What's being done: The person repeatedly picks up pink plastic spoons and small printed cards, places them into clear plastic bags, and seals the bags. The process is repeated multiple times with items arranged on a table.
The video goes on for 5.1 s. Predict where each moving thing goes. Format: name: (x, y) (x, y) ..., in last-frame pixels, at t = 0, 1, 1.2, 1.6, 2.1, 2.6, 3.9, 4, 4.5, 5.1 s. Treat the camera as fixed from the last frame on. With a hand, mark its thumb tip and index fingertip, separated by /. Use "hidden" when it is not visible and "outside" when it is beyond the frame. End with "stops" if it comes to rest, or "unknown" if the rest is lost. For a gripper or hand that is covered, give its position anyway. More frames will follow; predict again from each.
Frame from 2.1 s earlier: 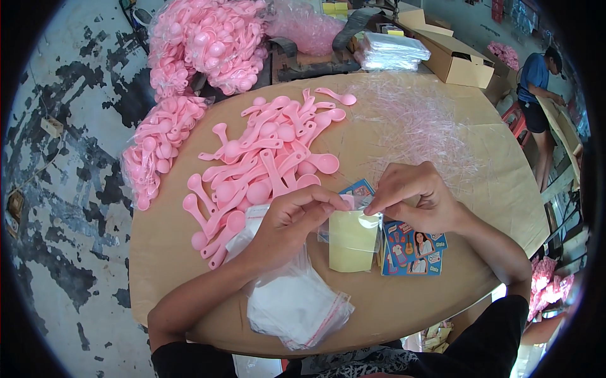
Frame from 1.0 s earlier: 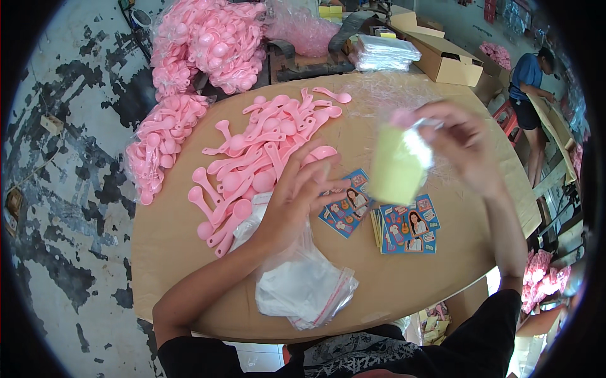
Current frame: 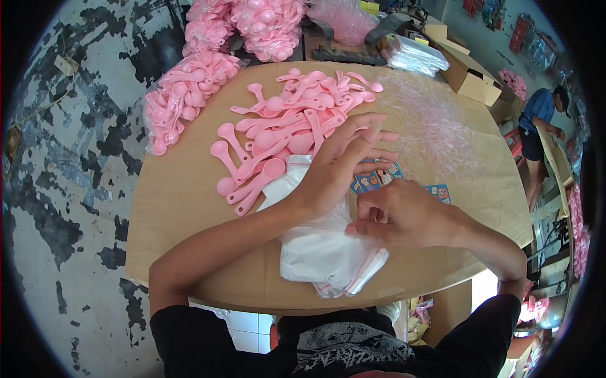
clear plastic bag: (327, 241) (382, 165) (372, 156) (364, 140) (363, 157) (365, 162) (343, 138) stops
blue printed card with yellow back: (434, 196) (434, 196) (434, 196) (434, 196) (434, 196) (430, 203) (392, 144) stops
left hand: (369, 125)/(384, 119) (389, 149)/(394, 147) (378, 139)/(388, 149) (369, 134)/(373, 132) (370, 146)/(381, 146) (367, 141)/(380, 146) (355, 132)/(360, 121) (354, 132)/(360, 123) (349, 125)/(359, 123) (353, 128)/(362, 126)
right hand: (358, 234)/(373, 227) (406, 157)/(404, 159) (406, 155)/(407, 153) (403, 165)/(405, 161) (427, 188)/(425, 167) (426, 191)/(428, 183) (402, 152)/(398, 145) stops

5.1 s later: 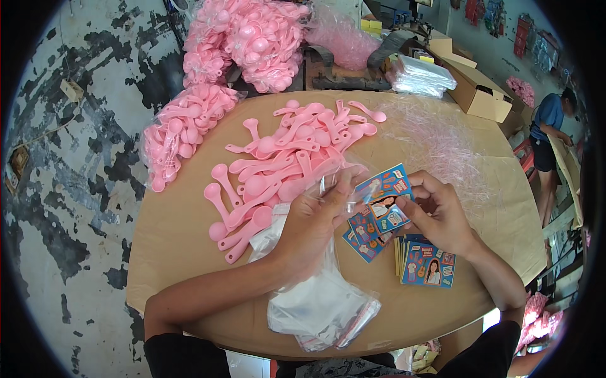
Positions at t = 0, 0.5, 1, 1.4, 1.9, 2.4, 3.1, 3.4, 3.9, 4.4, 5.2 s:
clear plastic bag: (336, 184) (334, 180) (333, 177) (365, 200) (375, 203) (375, 196) (356, 205) (363, 206) (353, 208) (354, 204) (354, 199)
blue printed card with yellow back: (387, 199) (387, 199) (387, 201) (384, 219) (370, 203) (354, 191) (317, 206) (333, 205) (330, 204) (335, 199) (333, 196)
pink plastic spoon: (368, 112) (368, 112) (368, 112) (368, 112) (368, 112) (368, 112) (368, 112) (368, 112) (384, 130) (458, 189) (397, 211)
left hand: (343, 178)/(356, 171) (343, 181)/(353, 164) (338, 179)/(349, 164) (360, 195)/(371, 180) (365, 202)/(380, 200) (348, 183)/(365, 174) (373, 214)/(362, 182) (380, 218)/(372, 183) (376, 218)/(370, 187) (358, 204)/(349, 174) (351, 195)/(346, 166)
right hand: (401, 200)/(397, 191) (403, 201)/(399, 197) (404, 200)/(400, 195) (395, 217)/(389, 214) (387, 220)/(380, 215) (381, 193)/(377, 196) (385, 185)/(374, 181) (371, 102)/(366, 98) (385, 133)/(376, 112) (471, 170)/(464, 165) (417, 214)/(402, 207)

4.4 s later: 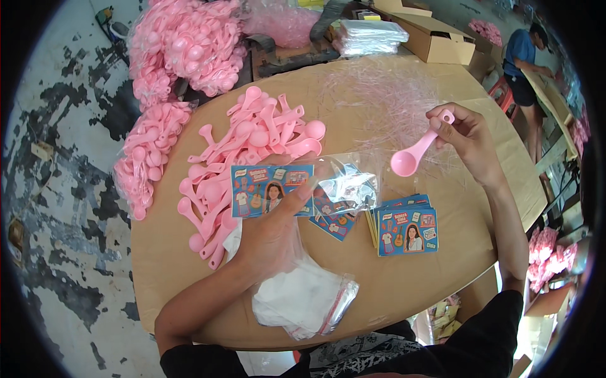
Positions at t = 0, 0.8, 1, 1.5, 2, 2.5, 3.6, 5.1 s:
clear plastic bag: (305, 187) (300, 184) (319, 149) (329, 193) (337, 220) (339, 233) (344, 216) (345, 220)
blue printed card with yellow back: (273, 191) (273, 186) (298, 160) (324, 204) (347, 243) (347, 255) (350, 242) (346, 234)
pink plastic spoon: (421, 145) (346, 186) (380, 125) (325, 190) (333, 210) (334, 220) (339, 206) (333, 197)
left hand: (307, 187)/(294, 158) (295, 181)/(289, 151) (277, 180)/(286, 149) (345, 216)/(330, 165) (310, 186)/(330, 166) (313, 190)/(330, 176) (325, 189)/(339, 171) (316, 188)/(327, 180)
right hand: (433, 120)/(425, 117) (369, 185)/(354, 179) (397, 106)/(386, 105) (328, 152)/(323, 150) (334, 159)/(320, 149) (328, 179)/(325, 167) (415, 77)/(405, 74) (360, 179)/(351, 177)

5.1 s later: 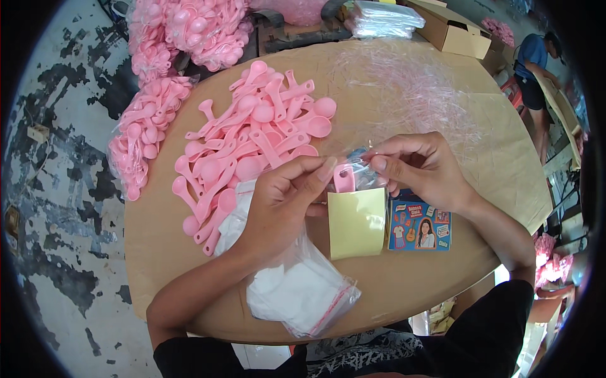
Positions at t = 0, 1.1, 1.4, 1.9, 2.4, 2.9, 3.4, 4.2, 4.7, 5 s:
clear plastic bag: (357, 208) (363, 215) (364, 216) (367, 211) (525, 214) (447, 235) (334, 247) (312, 173) (309, 182) (301, 184)
blue printed card with yellow back: (357, 223) (363, 226) (363, 228) (366, 226) (524, 227) hidden hidden hidden hidden hidden
pink plastic spoon: (345, 181) (351, 189) (351, 186) (354, 184) (524, 185) hidden hidden hidden hidden hidden
blue printed card with yellow back: (419, 227) (419, 227) (419, 227) (419, 227) (419, 227) (419, 227) (419, 227) (419, 227) (381, 165) (364, 176)
left hand: (328, 170)/(340, 162) (319, 181)/(341, 189) (345, 193)/(343, 193) (356, 216)/(348, 182) (323, 164)/(334, 134) (311, 152)/(323, 119) (315, 186)/(334, 144) (297, 160)/(318, 155) (296, 150)/(320, 149) (295, 158)/(312, 153)
right hand: (377, 164)/(366, 161) (404, 178)/(395, 184) (407, 175)/(396, 182) (376, 201)/(362, 162) (528, 220)/(518, 175) (341, 269)/(355, 244) (335, 239)/(346, 233) (418, 218)/(422, 191) (385, 163)/(371, 160) (370, 179)/(356, 170)

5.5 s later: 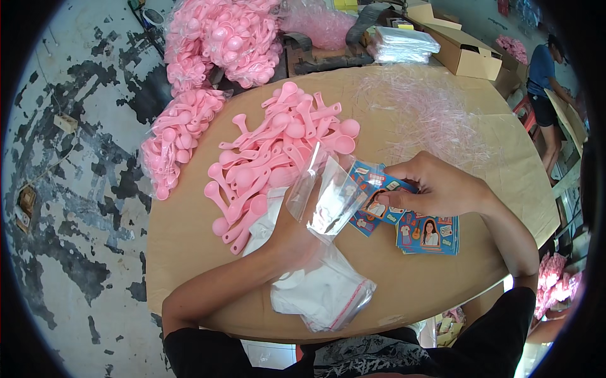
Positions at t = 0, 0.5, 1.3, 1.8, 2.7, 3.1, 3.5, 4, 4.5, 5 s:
clear plastic bag: (327, 191) (337, 192) (332, 192) (342, 184) (326, 179) (328, 178) (323, 176) (394, 133) (372, 162) (372, 182)
blue printed card with yellow back: (381, 192) (376, 191) (335, 192) (309, 189) (300, 182) (302, 182) (294, 183) (369, 155) (360, 180) (369, 213)
pink plastic spoon: (323, 112) (323, 112) (323, 112) (323, 112) (436, 131) (388, 163) (368, 173) (419, 116) (371, 175) (373, 182)
left hand: (316, 173)/(331, 167) (332, 196)/(332, 176) (348, 183)/(360, 158) (367, 211)/(354, 166) (345, 186)/(344, 163) (345, 181)/(319, 141) (346, 180)/(339, 150) (335, 172)/(332, 147) (381, 229)/(348, 149) (370, 219)/(376, 184)
right hand: (388, 202)/(381, 197) (384, 200)/(377, 193) (369, 192)/(364, 191) (383, 155)/(367, 162) (464, 104)/(456, 102) (428, 139)/(425, 139) (386, 178)/(391, 160) (450, 70)/(452, 70) (392, 118)/(400, 115) (360, 127)/(349, 104)

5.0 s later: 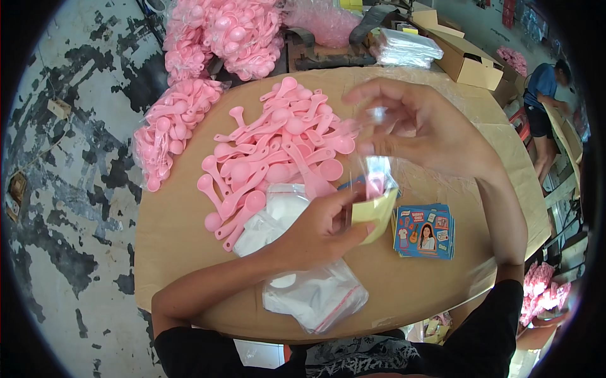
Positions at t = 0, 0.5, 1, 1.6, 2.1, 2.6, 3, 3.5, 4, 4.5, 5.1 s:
clear plastic bag: (375, 184) (369, 205) (370, 210) (371, 217) (364, 197) (365, 192) (363, 205) (370, 213) (375, 224) (379, 222) (506, 208)
blue printed card with yellow back: (373, 216) (367, 233) (369, 240) (369, 244) (364, 231) (365, 224) (368, 230) (370, 224) (376, 233) (378, 233) (505, 219)
pink plastic spoon: (376, 184) (373, 194) (376, 202) (378, 206) (368, 193) (370, 185) (365, 192) (369, 188) (379, 196) (381, 196) (504, 169)
left hand: (370, 221)/(377, 186) (349, 188)/(367, 179) (347, 182)/(359, 173) (350, 188)/(348, 155) (341, 177)/(354, 161) (345, 175)/(357, 169) (345, 179)/(357, 174) (352, 186)/(363, 172) (352, 196)/(364, 196) (370, 224)/(350, 208) (341, 169)/(352, 158)
right hand: (368, 128)/(358, 104) (372, 144)/(362, 132) (361, 141)/(356, 125) (365, 164)/(364, 150) (475, 128)/(474, 132) (401, 156)/(387, 143) (378, 187)/(367, 172) (387, 177)/(377, 174) (406, 195)/(398, 201) (415, 178)/(401, 181) (509, 182)/(502, 168)

